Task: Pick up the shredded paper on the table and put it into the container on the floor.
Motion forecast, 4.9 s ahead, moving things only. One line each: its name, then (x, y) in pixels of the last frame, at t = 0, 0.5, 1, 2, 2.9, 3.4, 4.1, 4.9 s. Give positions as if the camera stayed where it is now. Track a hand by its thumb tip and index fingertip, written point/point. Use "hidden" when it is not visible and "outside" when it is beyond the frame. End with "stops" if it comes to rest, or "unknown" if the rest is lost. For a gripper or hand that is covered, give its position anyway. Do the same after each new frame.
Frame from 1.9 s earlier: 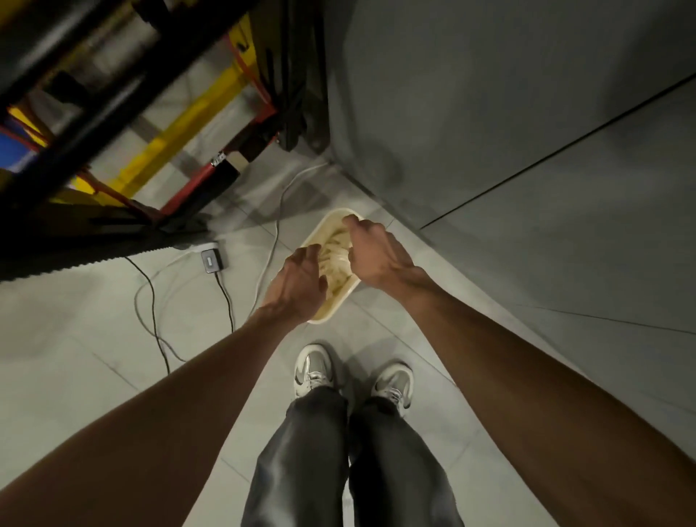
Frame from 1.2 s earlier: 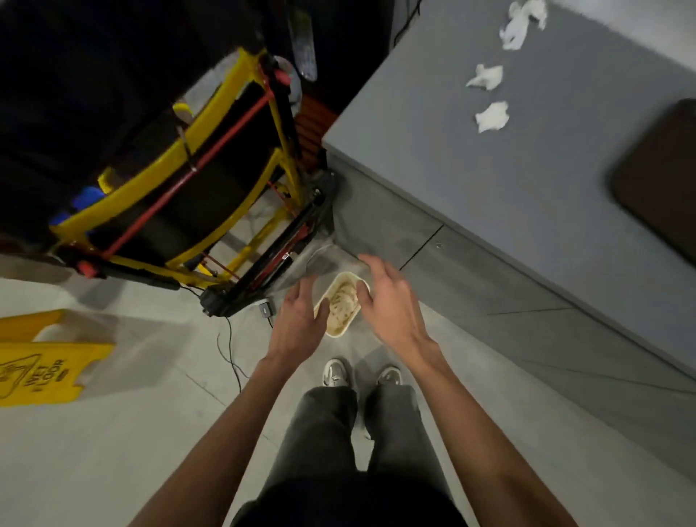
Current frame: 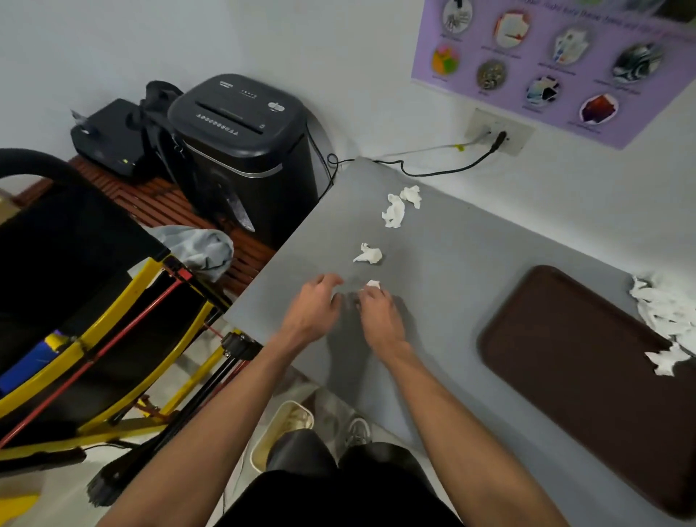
crumpled white paper scrap: (373, 285) (389, 307) (374, 333) (264, 484) hidden hidden hidden hidden
crumpled white paper scrap: (369, 254) (368, 250) (339, 319) (219, 469) hidden hidden hidden hidden
left hand: (335, 296)/(340, 283) (359, 276)/(375, 261) (327, 323)/(339, 314) (216, 476)/(218, 465) (277, 456)/(282, 451) (266, 469)/(269, 443) (183, 526)/(192, 482) (315, 327)/(318, 309)
right hand: (368, 306)/(362, 301) (379, 311)/(380, 306) (388, 351)/(381, 335) (261, 492)/(263, 484) (287, 426)/(289, 426) (283, 442)/(281, 427) outside/(244, 498) (377, 355)/(375, 332)

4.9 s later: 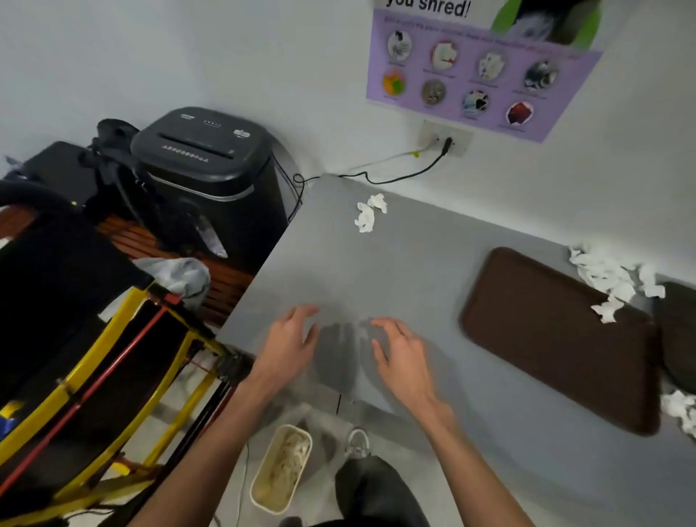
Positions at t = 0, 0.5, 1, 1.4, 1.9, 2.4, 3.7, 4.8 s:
oblong white paper scrap: (364, 217) (363, 216) (354, 256) (338, 297) (336, 273) (309, 290) outside hidden
small white paper scrap: (377, 202) (377, 202) (377, 202) (377, 202) (377, 202) (385, 201) outside hidden
left hand: (315, 328)/(315, 311) (324, 296)/(312, 271) (326, 294)/(311, 270) (326, 282)/(321, 275) (341, 268)/(342, 266) (316, 282)/(316, 288) outside (281, 492)/(278, 470)
right hand: (377, 343)/(372, 323) (357, 239)/(359, 217) (369, 266)/(358, 259) (355, 294)/(348, 289) (353, 263)/(349, 261) (379, 208)/(375, 206) outside (286, 459)/(284, 448)

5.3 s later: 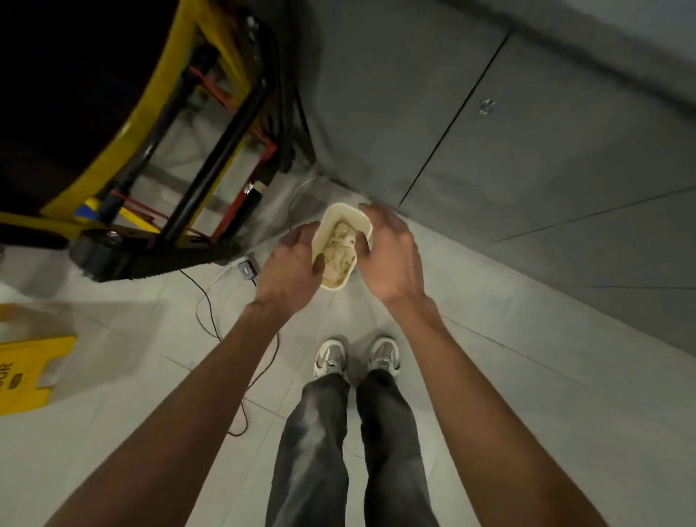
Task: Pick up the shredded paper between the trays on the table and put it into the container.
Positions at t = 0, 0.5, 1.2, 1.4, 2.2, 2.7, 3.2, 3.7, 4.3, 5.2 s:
left hand: (321, 257)/(316, 222) (450, 372)/(445, 252) outside outside outside unknown
right hand: (363, 234)/(364, 203) outside unknown

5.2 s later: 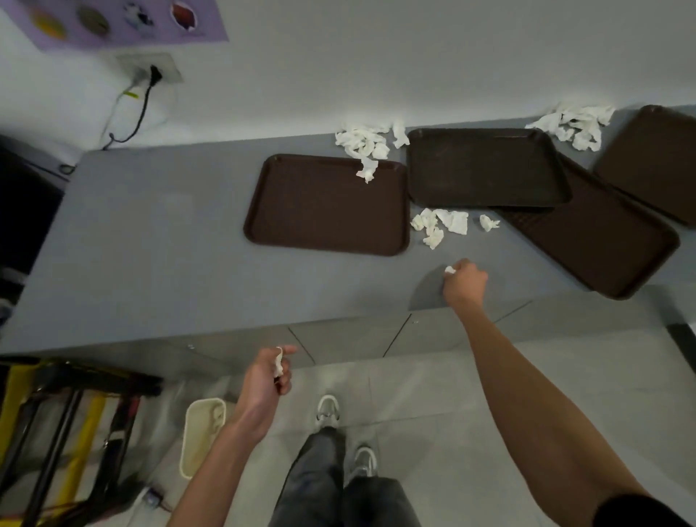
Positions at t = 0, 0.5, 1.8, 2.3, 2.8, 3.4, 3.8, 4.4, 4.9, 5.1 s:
long white paper strip: (278, 364) (163, 431) hidden hidden hidden hidden hidden hidden hidden hidden
crumpled white paper scrap: (450, 269) (295, 340) hidden hidden hidden hidden hidden hidden hidden hidden
crumpled white paper scrap: (433, 237) (433, 237) (433, 237) (433, 237) (433, 237) (433, 237) (433, 237) (432, 242) (448, 271) (458, 271)
ragged white paper scrap: (423, 221) (423, 221) (423, 221) (423, 221) (423, 221) (423, 221) (423, 221) (431, 223) (430, 238) (431, 232)
left hand: (277, 356)/(297, 353) (171, 429)/(177, 427) (205, 457)/(204, 449) (153, 460)/(154, 446) (103, 462)/(111, 434) (274, 367)/(277, 349) (385, 294)/(387, 279) (415, 220)/(437, 208) (421, 230)/(429, 228) (427, 228)/(435, 223)
right hand: (456, 277)/(458, 274) (290, 346)/(292, 344) (200, 437)/(189, 421) (168, 426)/(175, 413) (147, 450)/(167, 425) (379, 373)/(387, 358) (455, 306)/(459, 295) (442, 235)/(440, 223) (457, 265)/(455, 261) (465, 262)/(460, 261)

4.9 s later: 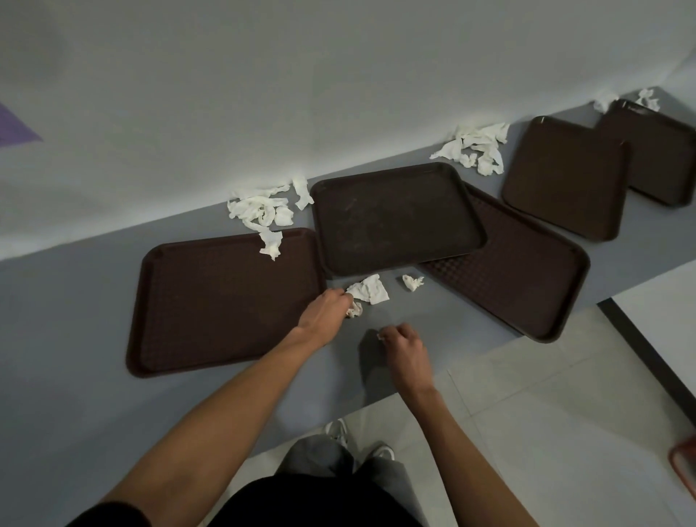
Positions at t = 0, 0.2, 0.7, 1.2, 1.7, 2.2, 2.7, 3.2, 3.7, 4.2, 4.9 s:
crumpled white paper scrap: (381, 337) (390, 339) (312, 413) outside outside hidden hidden hidden hidden hidden hidden
ragged white paper scrap: (353, 308) (352, 308) (242, 434) outside outside outside hidden hidden hidden hidden hidden
flat white paper scrap: (370, 289) (370, 289) (370, 289) (370, 289) (370, 289) (370, 289) (370, 289) (370, 289) (370, 289) (370, 289) (371, 326)
left hand: (339, 311)/(348, 304) (344, 315)/(351, 307) (244, 462)/(234, 457) outside outside outside outside outside outside (362, 368)/(368, 347) (364, 349)/(370, 332)
right hand: (385, 345)/(382, 339) (391, 346)/(387, 343) (309, 437)/(307, 433) outside outside outside outside outside outside (442, 389)/(440, 374) (417, 300)/(405, 282)

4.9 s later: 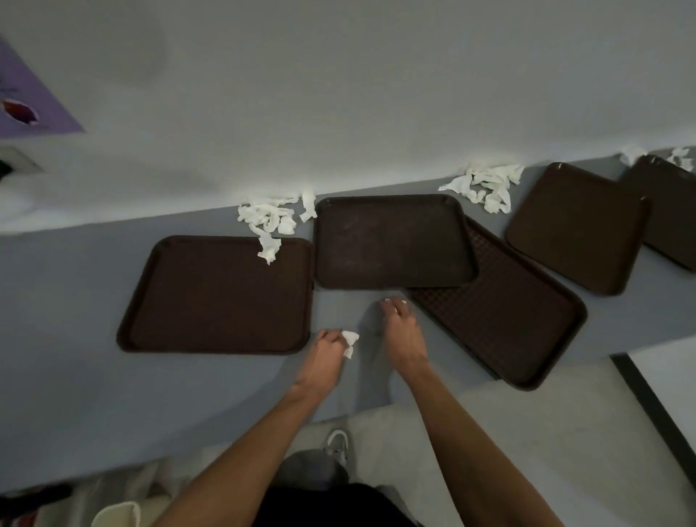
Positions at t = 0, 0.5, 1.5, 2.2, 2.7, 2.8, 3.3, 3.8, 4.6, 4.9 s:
flat white paper scrap: (349, 342) (274, 414) outside outside hidden hidden hidden hidden hidden hidden
small white paper wad: (396, 302) (346, 383) outside hidden hidden hidden hidden hidden hidden hidden
left hand: (336, 363)/(345, 347) (263, 434)/(274, 409) outside outside outside outside outside outside (166, 398)/(173, 378) (238, 300)/(243, 281)
right hand: (395, 323)/(387, 304) (353, 392)/(342, 387) outside outside outside outside outside outside (255, 384)/(260, 361) (288, 339)/(292, 323)

